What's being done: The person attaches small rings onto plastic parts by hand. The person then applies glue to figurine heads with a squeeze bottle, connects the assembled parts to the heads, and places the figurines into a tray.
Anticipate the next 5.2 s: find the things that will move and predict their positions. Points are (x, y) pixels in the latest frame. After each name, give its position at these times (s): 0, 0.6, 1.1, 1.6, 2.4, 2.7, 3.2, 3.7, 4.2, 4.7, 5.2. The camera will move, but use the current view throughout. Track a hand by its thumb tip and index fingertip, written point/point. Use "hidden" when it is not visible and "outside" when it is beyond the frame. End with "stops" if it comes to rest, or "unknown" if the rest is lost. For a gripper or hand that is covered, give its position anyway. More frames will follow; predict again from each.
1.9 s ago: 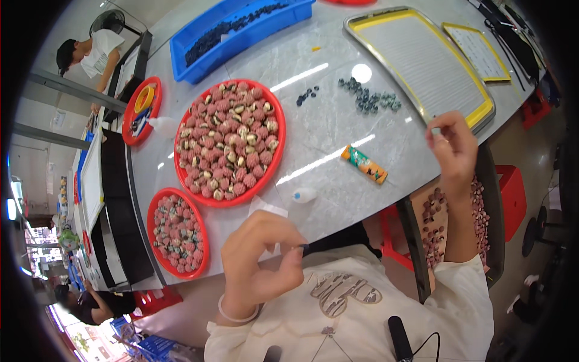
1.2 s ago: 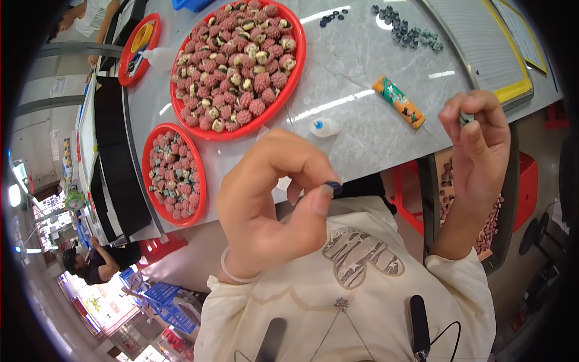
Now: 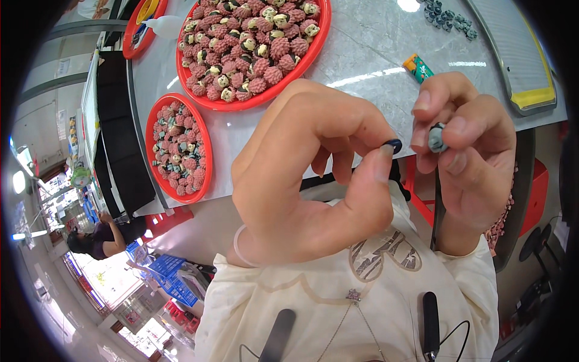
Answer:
small dark ring: (393, 146) (407, 143) (402, 170) (469, 34) hidden hidden hidden hidden hidden hidden hidden
small grey-green plastic part: (437, 138) (419, 142) (412, 168) (469, 33) hidden hidden hidden hidden hidden hidden hidden
small dark ring: hidden hidden hidden hidden hidden outside (385, 133) (394, 136) (399, 156) (386, 175) (393, 172)
small grey-green plastic part: hidden hidden hidden hidden (470, 34) (467, 33) (461, 86) (410, 141) (412, 155) (397, 174) (403, 165)
left hand: (372, 154)/(366, 124) (394, 167)/(372, 123) (401, 204)/(375, 155) (308, 10)/outside outside outside (348, 148)/(346, 125) (365, 147)/(363, 120) (374, 166)/(370, 136) (371, 196)/(364, 159) (375, 184)/(367, 152)
right hand: (451, 166)/(452, 127) (419, 167)/(443, 133) (399, 198)/(430, 177) (478, 47)/(472, 30) (490, 47)/(489, 36) (473, 39)/(475, 35) (470, 98)/(467, 76) (403, 156)/(430, 132) (407, 163)/(430, 168) (392, 198)/(424, 175) (392, 194)/(418, 169)

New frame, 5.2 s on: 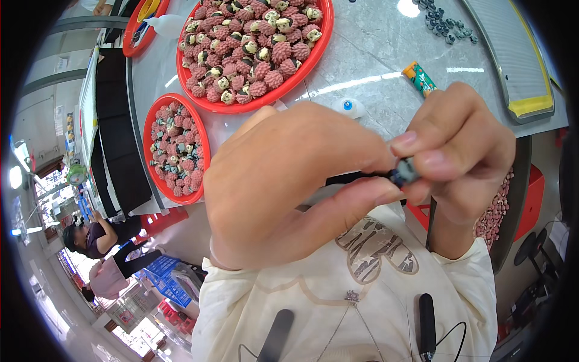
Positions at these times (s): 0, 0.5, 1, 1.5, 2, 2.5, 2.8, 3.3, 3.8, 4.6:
small dark ring: (396, 176) (406, 162) (408, 147) hidden hidden hidden hidden hidden hidden hidden
small grey-green plastic part: (406, 170) (413, 156) (413, 143) hidden hidden hidden hidden hidden hidden hidden
small dark ring: hidden hidden hidden hidden hidden hidden hidden hidden outside (388, 132)
small grey-green plastic part: hidden hidden hidden hidden hidden hidden hidden hidden (467, 42) (398, 135)
left hand: (377, 188)/(372, 156) (377, 161)/(386, 143) (375, 150)/(387, 134) (370, 149)/(368, 135) (296, 136)/(282, 122) (337, 47)/(332, 43) outside outside (371, 1)/outside (363, 140)/(365, 116)
right hand: (394, 198)/(421, 174) (427, 185)/(437, 149) (420, 164)/(430, 142) (420, 143)/(436, 126) (473, 59)/(470, 46) (460, 53)/(461, 44) (455, 50)/(455, 38) (471, 53)/(469, 44) (477, 48)/(475, 34) (423, 165)/(426, 125)

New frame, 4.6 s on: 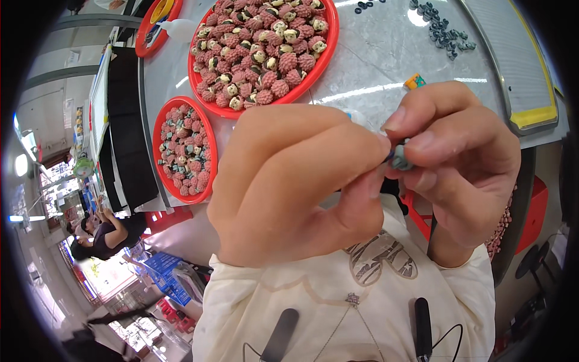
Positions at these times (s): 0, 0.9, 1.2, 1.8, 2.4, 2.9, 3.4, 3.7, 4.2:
small dark ring: (390, 154) (441, 152) (479, 63) hidden hidden hidden hidden hidden hidden
small grey-green plastic part: (401, 157) (446, 151) (480, 62) hidden hidden hidden hidden hidden hidden
small dark ring: hidden hidden hidden hidden (375, 33) (391, 156) (372, 148) (363, 146) (361, 141)
small grey-green plastic part: hidden hidden hidden hidden (488, 52) (422, 143) (383, 148) (377, 140) (368, 139)
left hand: (364, 161)/(366, 138) (396, 216)/(367, 128) outside (367, 10)/(366, 7) (360, 33)/(357, 21) (358, 157)/(371, 131) (329, 135)/(344, 129) (325, 131)/(335, 125) (325, 135)/(331, 125)
right hand: (425, 189)/(431, 147) (470, 179)/(472, 132) (482, 69)/(478, 55) (482, 63)/(483, 49) (490, 56)/(486, 47) (453, 174)/(415, 114) (409, 163)/(392, 122) (389, 155)/(380, 111) (375, 156)/(380, 125)

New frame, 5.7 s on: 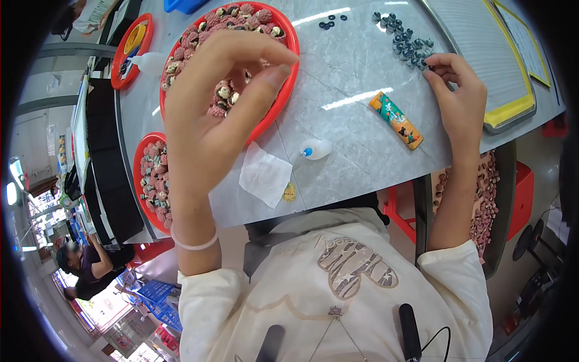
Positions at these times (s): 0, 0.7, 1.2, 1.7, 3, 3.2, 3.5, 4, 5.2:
small dark ring: hidden hidden hidden (210, 132) (294, 203) (291, 201) (306, 191) (327, 192) (435, 77)
small grey-green plastic part: hidden (426, 51) (434, 52) (380, 90) (303, 194) (296, 198) (312, 186) (332, 188) (438, 77)
left hand: (266, 75)/(274, 56) (342, 14)/(338, 16) (330, 16)/(319, 16) (197, 138)/(201, 113) (273, 213)/(256, 176) (271, 206)/(254, 194) (306, 198)/(270, 181) (340, 206)/(304, 180) (256, 138)/(238, 92)
right hand: (432, 73)/(434, 60) (442, 56)/(437, 44) (446, 60)/(444, 51) (410, 88)/(400, 75) (317, 210)/(321, 163) (311, 212)/(317, 173) (328, 205)/(333, 171) (339, 206)/(359, 175) (444, 93)/(433, 68)

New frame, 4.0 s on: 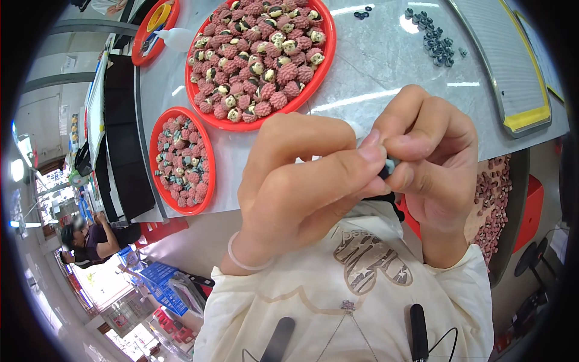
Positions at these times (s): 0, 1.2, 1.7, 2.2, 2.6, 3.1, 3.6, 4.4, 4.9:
small dark ring: (384, 170) (473, 78) (455, 67) hidden hidden hidden hidden hidden hidden
small grey-green plastic part: (389, 167) (475, 78) (455, 67) hidden hidden hidden hidden hidden hidden
small dark ring: hidden hidden hidden hidden hidden hidden (431, 41) (461, 158) (439, 171)
small grey-green plastic part: (463, 52) (463, 52) (463, 52) (469, 55) (477, 56) (477, 55) (483, 83) (467, 169) (451, 169)
left hand: (392, 188)/(365, 155) (313, 109)/(304, 57) (304, 78)/(322, 48) (368, 16)/(369, 11) (367, 16)/(366, 13) (365, 17)/(366, 15) (420, 38)/(411, 35) (434, 170)/(420, 126) (424, 191)/(415, 141)
right hand: (397, 184)/(414, 157) (479, 94)/(471, 70) (466, 73)/(466, 61) (473, 61)/(470, 52) (476, 58)/(476, 47) (476, 58)/(476, 49) (494, 94)/(488, 68) (445, 166)/(470, 168) (434, 186)/(463, 172)

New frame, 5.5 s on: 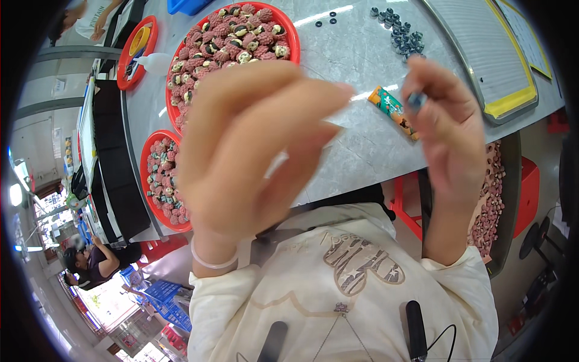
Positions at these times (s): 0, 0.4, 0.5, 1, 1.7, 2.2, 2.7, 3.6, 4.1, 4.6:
small dark ring: (415, 100) (427, 66) (422, 62) hidden hidden hidden hidden hidden hidden hidden
small grey-green plastic part: (417, 100) (428, 66) (423, 62) hidden hidden hidden hidden hidden hidden hidden
small dark ring: (318, 24) (318, 24) (318, 24) (318, 24) (368, 23) (407, 86) (379, 128) (390, 185) (375, 193) (442, 81)
small grey-green plastic part: hidden hidden hidden hidden (440, 57) (411, 94) (396, 110) (408, 163) (393, 174) (442, 84)
left hand: (328, 129)/(328, 99) (295, 119)/(295, 81) (298, 119)/(304, 82) (311, 16)/(318, 10) (354, 38)/(355, 35) (364, 95)/(374, 75) (348, 125)/(353, 102) (373, 174)/(375, 161) (362, 185)/(364, 175) (267, 65)/(261, 28)
right hand: (434, 114)/(426, 80) (430, 72)/(429, 58) (427, 70)/(427, 56) (437, 56)/(432, 42) (449, 67)/(446, 45) (425, 103)/(423, 76) (405, 124)/(417, 101) (416, 194)/(425, 151) (401, 192)/(412, 159) (452, 98)/(444, 75)

